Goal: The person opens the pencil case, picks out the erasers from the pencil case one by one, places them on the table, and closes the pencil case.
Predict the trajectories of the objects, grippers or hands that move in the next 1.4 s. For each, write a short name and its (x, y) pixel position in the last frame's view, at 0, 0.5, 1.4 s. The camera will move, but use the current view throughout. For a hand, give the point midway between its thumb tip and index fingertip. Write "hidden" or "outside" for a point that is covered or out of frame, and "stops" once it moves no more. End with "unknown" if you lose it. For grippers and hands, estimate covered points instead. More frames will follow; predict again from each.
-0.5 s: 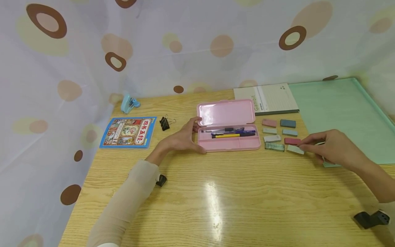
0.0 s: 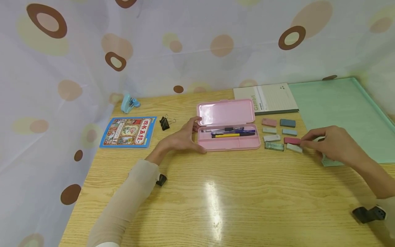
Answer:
right hand: (300, 142) (276, 115) (257, 96)

